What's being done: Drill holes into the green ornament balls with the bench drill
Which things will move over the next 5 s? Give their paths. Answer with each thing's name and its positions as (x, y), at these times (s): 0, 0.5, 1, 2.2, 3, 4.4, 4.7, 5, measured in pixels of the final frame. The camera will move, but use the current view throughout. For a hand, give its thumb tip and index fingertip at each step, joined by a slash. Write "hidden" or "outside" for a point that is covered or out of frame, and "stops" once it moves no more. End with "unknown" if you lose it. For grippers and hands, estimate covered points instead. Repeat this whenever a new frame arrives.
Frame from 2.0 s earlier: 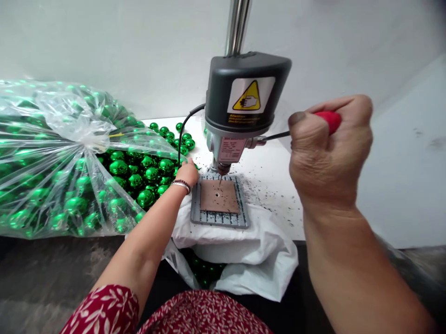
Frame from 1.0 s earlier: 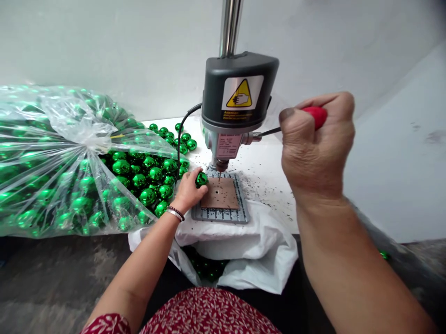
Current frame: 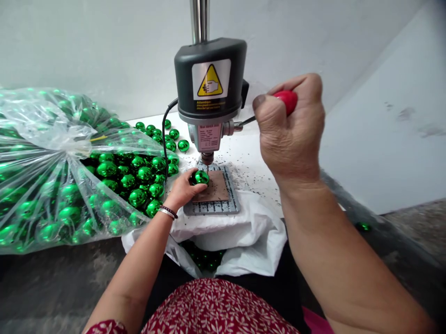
drill feed lever with red knob: (284, 102) (284, 103) (285, 103) (285, 130) (267, 166) (285, 75) stops
green ornament ball: hidden hidden hidden hidden hidden (176, 169) (180, 173) (191, 176)
right hand: (261, 92)/(269, 101) (261, 96)/(268, 103) (258, 96)/(270, 101) (264, 117)/(273, 133) (255, 152)/(258, 157) (260, 56)/(268, 81) (261, 64)/(268, 79) (262, 65)/(268, 79)

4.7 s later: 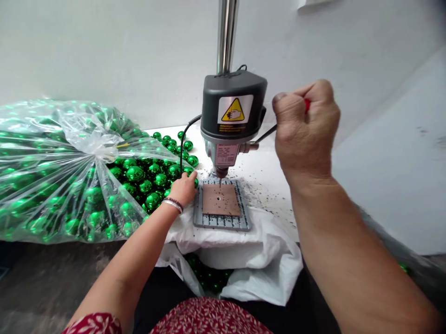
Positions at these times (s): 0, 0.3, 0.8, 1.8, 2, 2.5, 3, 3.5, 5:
drill feed lever with red knob: (304, 106) (304, 104) (303, 106) (304, 103) (305, 109) (305, 122) (295, 150) (290, 161) hidden
green ornament ball: (192, 183) (204, 187) (208, 189) (217, 193) (218, 193) (220, 193) (220, 194) (220, 194) (215, 252)
left hand: (194, 190)/(196, 176) (204, 184)/(204, 179) (212, 188)/(211, 183) (222, 200)/(214, 185) (223, 201)/(215, 185) (225, 201)/(217, 186) (225, 203)/(218, 187) (225, 203)/(218, 187) (209, 212)/(210, 201)
right hand: (281, 94)/(287, 107) (282, 95)/(287, 107) (280, 95)/(289, 108) (284, 85)/(290, 103) (285, 93)/(290, 112) (281, 98)/(284, 126) (283, 131)/(271, 142) (279, 143)/(269, 145) unknown

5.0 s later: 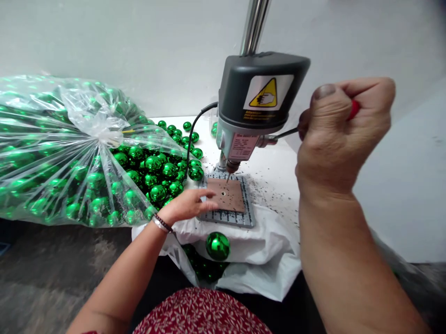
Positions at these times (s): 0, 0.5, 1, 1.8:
green ornament ball: (197, 173) (197, 170) (217, 191) (219, 184)
left hand: (215, 206)/(216, 196) (198, 180)/(201, 166) (220, 198)/(220, 181) (224, 186)/(217, 176)

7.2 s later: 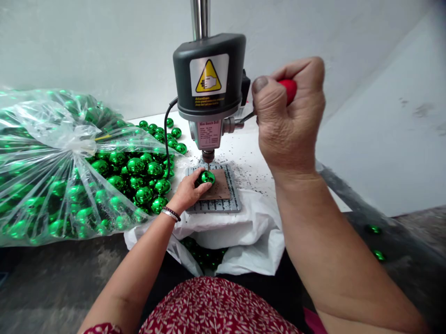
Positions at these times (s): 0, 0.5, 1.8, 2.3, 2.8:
drill feed lever with red knob: (285, 91) (285, 92) hidden hidden (275, 148)

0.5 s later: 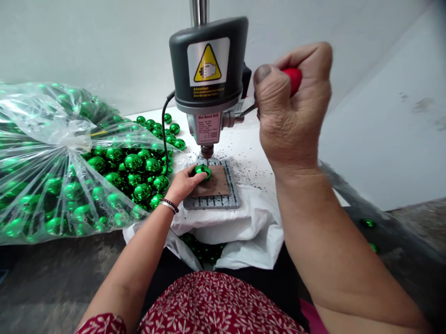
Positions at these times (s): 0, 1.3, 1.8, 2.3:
drill feed lever with red knob: (289, 81) hidden hidden (277, 142)
left hand: (206, 173)/(201, 166) (213, 182)/(209, 167) stops

